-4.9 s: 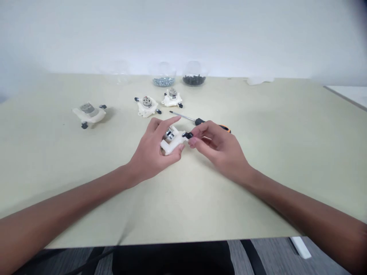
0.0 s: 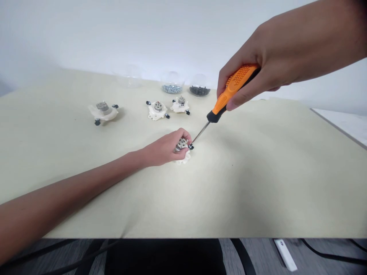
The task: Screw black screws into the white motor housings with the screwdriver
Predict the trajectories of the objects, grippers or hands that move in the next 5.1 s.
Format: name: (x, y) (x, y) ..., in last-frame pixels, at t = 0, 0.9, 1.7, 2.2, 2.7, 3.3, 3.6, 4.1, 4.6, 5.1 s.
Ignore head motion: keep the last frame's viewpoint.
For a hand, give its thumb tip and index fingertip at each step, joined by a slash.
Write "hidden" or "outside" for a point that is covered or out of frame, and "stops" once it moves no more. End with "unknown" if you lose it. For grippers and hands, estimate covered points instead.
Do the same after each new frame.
white motor housing: (182, 150) (183, 150) (183, 149) (183, 150) (182, 150) (182, 150) (182, 149) (177, 134) (174, 135) (174, 137)
orange and black screwdriver: hidden (224, 108) (230, 114) (225, 110) (225, 110) (225, 110) (226, 110) (235, 140) (232, 133) (232, 133)
left hand: (187, 150)/(189, 143) (187, 150)/(189, 143) (188, 149)/(189, 143) (188, 150)/(189, 144) (188, 149)/(189, 143) (188, 149)/(190, 143) (187, 149)/(188, 143) (181, 128)/(180, 125) (177, 127)/(178, 125) (177, 129)/(180, 127)

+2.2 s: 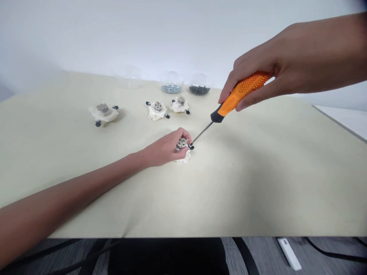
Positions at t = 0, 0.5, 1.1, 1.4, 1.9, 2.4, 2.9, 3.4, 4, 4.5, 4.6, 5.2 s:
white motor housing: (183, 150) (183, 150) (182, 150) (182, 149) (177, 134) (174, 135) (174, 137) (172, 137) (176, 138) (183, 137) stops
orange and black screwdriver: (224, 109) (224, 109) (224, 109) (225, 109) (235, 138) (232, 132) stops
left hand: (188, 150)/(189, 143) (188, 149)/(189, 143) (188, 148)/(190, 143) (187, 149)/(188, 142) (181, 128)/(180, 125) (177, 127)/(178, 125) (177, 129)/(180, 127) (173, 131)/(178, 128) (182, 128)/(182, 128) (191, 142)/(187, 125) (190, 141)/(186, 130) (187, 134)/(185, 130)
right hand: (235, 107)/(222, 98) (234, 107)/(224, 95) (249, 93)/(236, 91) (242, 106)/(233, 90) (244, 146)/(244, 137) (186, 131)/(187, 131) (191, 132)/(186, 132) (190, 134)/(185, 134) (190, 137)/(194, 138) (198, 129)/(199, 133) (194, 136)/(193, 126) (187, 150)/(189, 124)

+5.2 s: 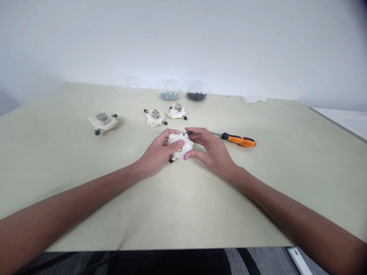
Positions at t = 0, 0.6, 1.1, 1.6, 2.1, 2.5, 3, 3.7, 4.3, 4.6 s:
left hand: (184, 141)/(182, 136) (179, 136)/(180, 133) (178, 133)/(179, 134) (184, 139)/(182, 137) (186, 144)/(183, 138) (186, 141)/(182, 137) (186, 141)/(186, 140) (193, 159)/(186, 134) (176, 131)/(180, 140) (170, 125)/(181, 128)
right hand: (184, 156)/(185, 130) (181, 152)/(187, 134) (182, 149)/(183, 128) (182, 153)/(182, 127) (182, 156)/(184, 137) (184, 151)/(188, 135) (192, 139)/(189, 144) (198, 132)/(199, 141) (195, 139)/(191, 133) (193, 139)/(194, 137)

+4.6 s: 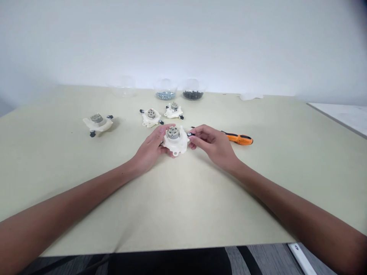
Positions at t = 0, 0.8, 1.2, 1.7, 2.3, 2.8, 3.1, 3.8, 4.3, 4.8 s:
white motor housing: (175, 141) (174, 143) (169, 145) (169, 145) (170, 147) (169, 148) (169, 148) (169, 155) (169, 159) (170, 163)
left hand: (164, 124)/(177, 128) (180, 139)/(178, 135) (178, 134)/(175, 139) (177, 132)/(174, 139) (175, 132)/(176, 140) (175, 133)/(175, 141) (174, 133)/(176, 141) (174, 142)/(177, 147) (176, 146)/(180, 151) (177, 146)/(183, 156)
right hand: (189, 138)/(190, 136) (188, 135)/(189, 138) (184, 145)/(187, 145) (182, 147)/(182, 147) (183, 138)/(182, 142) (184, 139)/(182, 142) (184, 139)/(183, 138) (184, 149)/(177, 141) (186, 154)/(182, 146) (190, 159)/(183, 152)

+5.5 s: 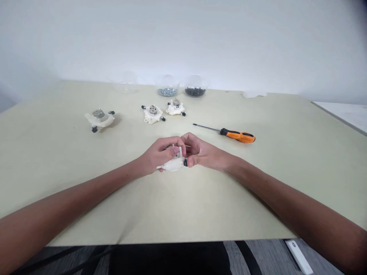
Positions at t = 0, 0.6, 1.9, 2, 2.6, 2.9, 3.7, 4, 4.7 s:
left hand: (185, 148)/(183, 156) (180, 142)/(182, 149) (180, 138)/(186, 153) (182, 140)/(186, 153) (185, 141)/(187, 153) (185, 142)/(185, 154) (182, 150)/(181, 154) (182, 150)/(181, 153) (179, 147)/(180, 154)
right hand: (186, 163)/(182, 147) (188, 155)/(182, 142) (188, 158)/(184, 149) (189, 158)/(184, 150) (191, 157)/(185, 149) (191, 159)/(185, 148) (185, 162)/(181, 145) (187, 159)/(179, 143) (188, 156)/(180, 143)

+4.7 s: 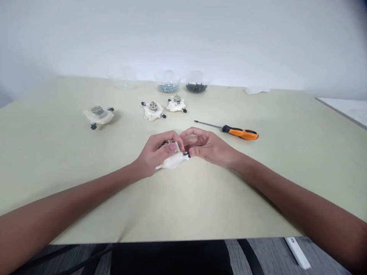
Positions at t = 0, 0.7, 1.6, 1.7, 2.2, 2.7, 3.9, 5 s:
white motor housing: (173, 157) (171, 146) (170, 144) (170, 144) (171, 145) (171, 144) (176, 140) (178, 138)
orange and black screwdriver: (228, 129) (228, 129) (228, 129) (228, 129) (228, 129) (228, 129) (261, 103) (226, 134)
left hand: (181, 144)/(182, 151) (179, 136)/(176, 139) (175, 131)/(176, 139) (174, 131)/(176, 139) (175, 132)/(176, 139) (174, 130)/(176, 138) (183, 148)/(181, 135) (182, 139)/(182, 132)
right hand: (190, 153)/(181, 140) (186, 141)/(181, 140) (185, 139)/(187, 140) (185, 138)/(185, 140) (188, 138)/(182, 141) (188, 135)/(184, 141) (281, 78)/(285, 66) (196, 130)/(196, 126)

